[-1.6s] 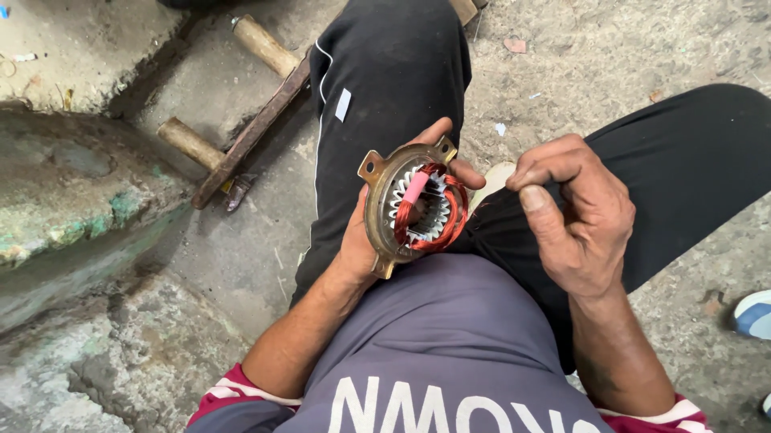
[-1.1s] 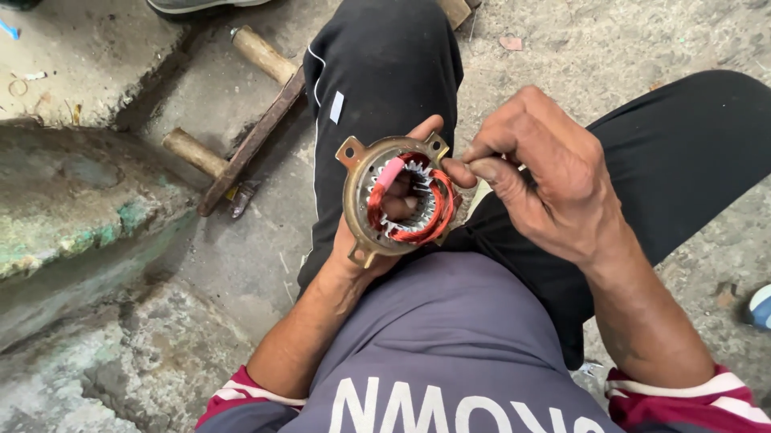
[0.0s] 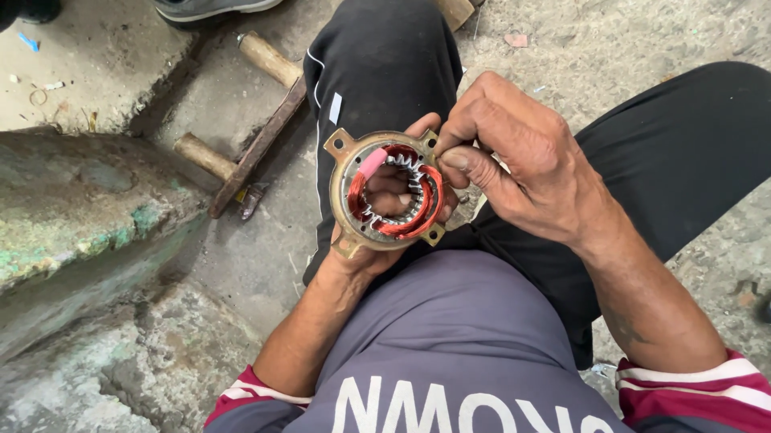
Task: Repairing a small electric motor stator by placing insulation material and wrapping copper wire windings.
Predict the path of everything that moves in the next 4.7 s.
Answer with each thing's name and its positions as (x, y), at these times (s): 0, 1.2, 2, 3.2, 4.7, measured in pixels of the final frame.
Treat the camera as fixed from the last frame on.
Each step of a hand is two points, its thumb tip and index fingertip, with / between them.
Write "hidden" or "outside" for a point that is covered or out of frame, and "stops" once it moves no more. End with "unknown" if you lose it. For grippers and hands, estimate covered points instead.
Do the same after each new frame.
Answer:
left hand: (368, 217)/(429, 123) (385, 196)/(406, 176) (395, 191)/(433, 120) (407, 197)/(430, 118) (352, 220)/(427, 118)
right hand: (443, 156)/(451, 146) (424, 150)/(420, 136) (447, 138)/(444, 128) (462, 128)/(470, 119) (484, 185)/(482, 170)

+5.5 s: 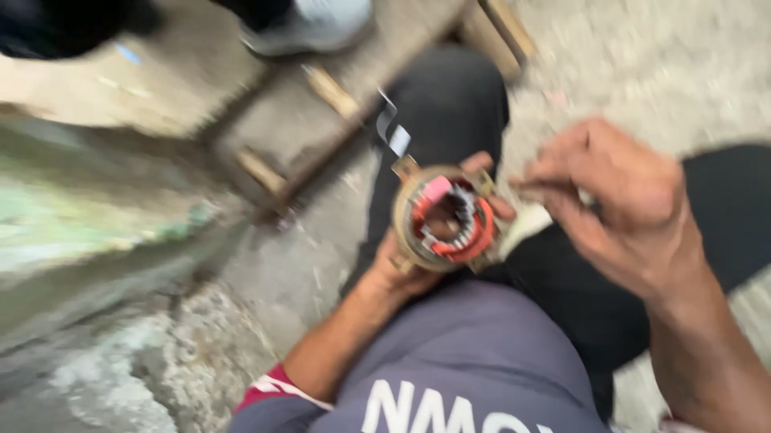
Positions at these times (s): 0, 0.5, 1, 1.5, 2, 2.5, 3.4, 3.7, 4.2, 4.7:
motor stator with copper windings: (446, 219) (448, 219) (451, 220) (471, 214) (510, 192) (493, 160) (494, 170) (486, 168) stops
right hand: (532, 183)/(529, 167) (567, 143)/(550, 128) unknown

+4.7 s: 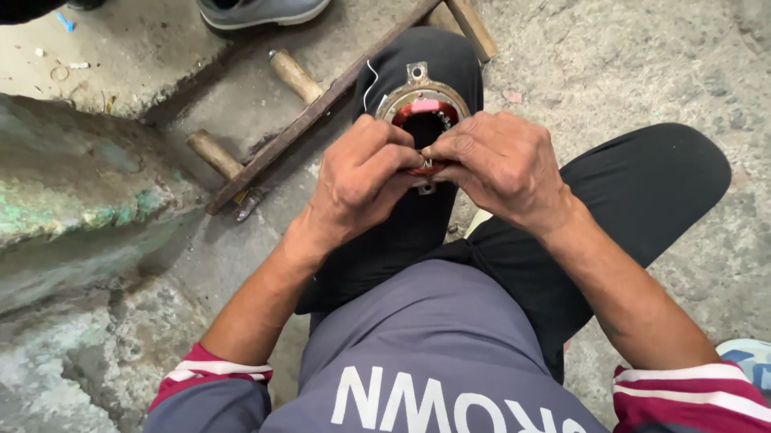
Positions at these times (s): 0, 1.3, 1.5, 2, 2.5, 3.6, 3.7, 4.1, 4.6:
left hand: (423, 176)/(413, 156) (416, 183)/(407, 165) (417, 174)/(404, 162) (427, 185)/(408, 169) (417, 180)/(409, 173) (425, 184)/(415, 168) (423, 182)/(414, 166) (421, 176)/(411, 160) (385, 171)/(384, 126)
right hand: (428, 173)/(438, 148) (435, 167)/(430, 161) (434, 167)/(436, 161) (437, 181)/(438, 155) (442, 178)/(439, 169) (433, 187)/(443, 168) (432, 186)/(443, 167) (432, 180)/(445, 162) (445, 196)/(494, 121)

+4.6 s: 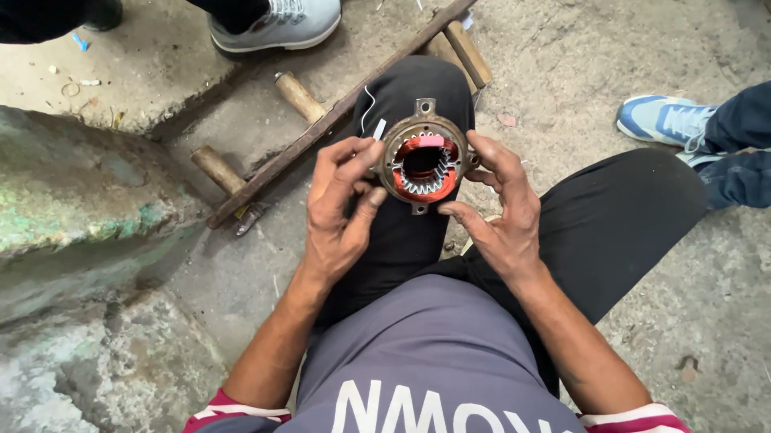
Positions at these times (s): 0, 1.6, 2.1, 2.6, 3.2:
motor stator with copper windings: (423, 160) (362, 243) (368, 236) (429, 169) (424, 169)
left hand: (380, 188)/(379, 146) (352, 247)/(340, 213) (390, 261)/(384, 234) (428, 209)/(411, 189) (427, 215)/(416, 193)
right hand: (436, 212)/(481, 143) (399, 258)/(397, 261) (406, 263)/(409, 232) (431, 206)/(437, 189) (429, 212)/(436, 190)

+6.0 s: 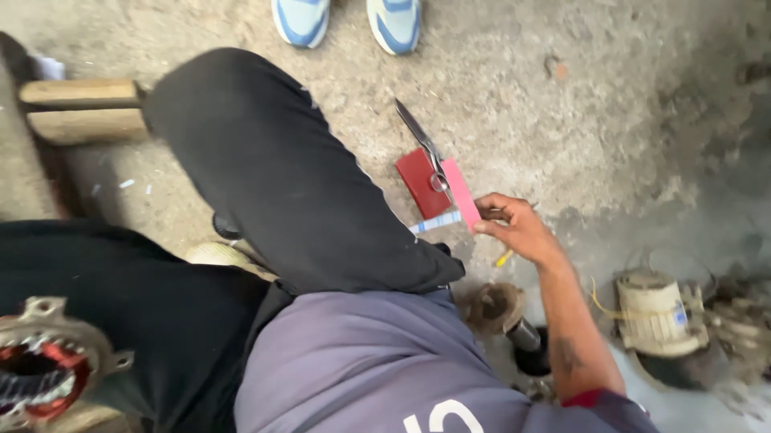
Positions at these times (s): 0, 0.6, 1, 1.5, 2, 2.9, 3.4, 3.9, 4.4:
pink tape roll: (461, 195) (219, 418) (226, 428) (234, 419) (241, 413) (219, 421) (224, 419) (244, 407) (271, 389)
right hand: (476, 229)/(472, 215) (314, 432)/(300, 401) (252, 424)/outside (247, 403)/(243, 405) (256, 402)/(252, 406) (221, 416)/(230, 391) (201, 432)/(223, 409) (190, 390)/(225, 360) (220, 374)/(254, 353)

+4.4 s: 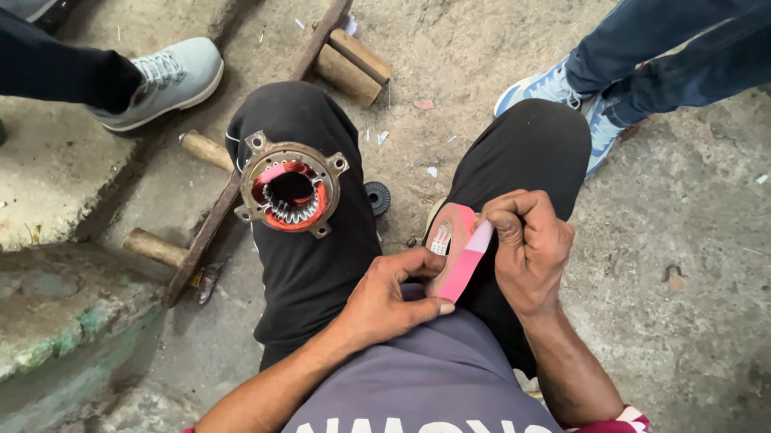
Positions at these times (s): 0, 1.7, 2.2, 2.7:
pink tape roll: (453, 253) (544, 231) (521, 268) (559, 297)
large metal scissors: hidden hidden (613, 199) (625, 250)
left hand: (447, 306)/(442, 274) (562, 209)/(546, 212) (534, 239)/(519, 238) (568, 267)/(558, 259)

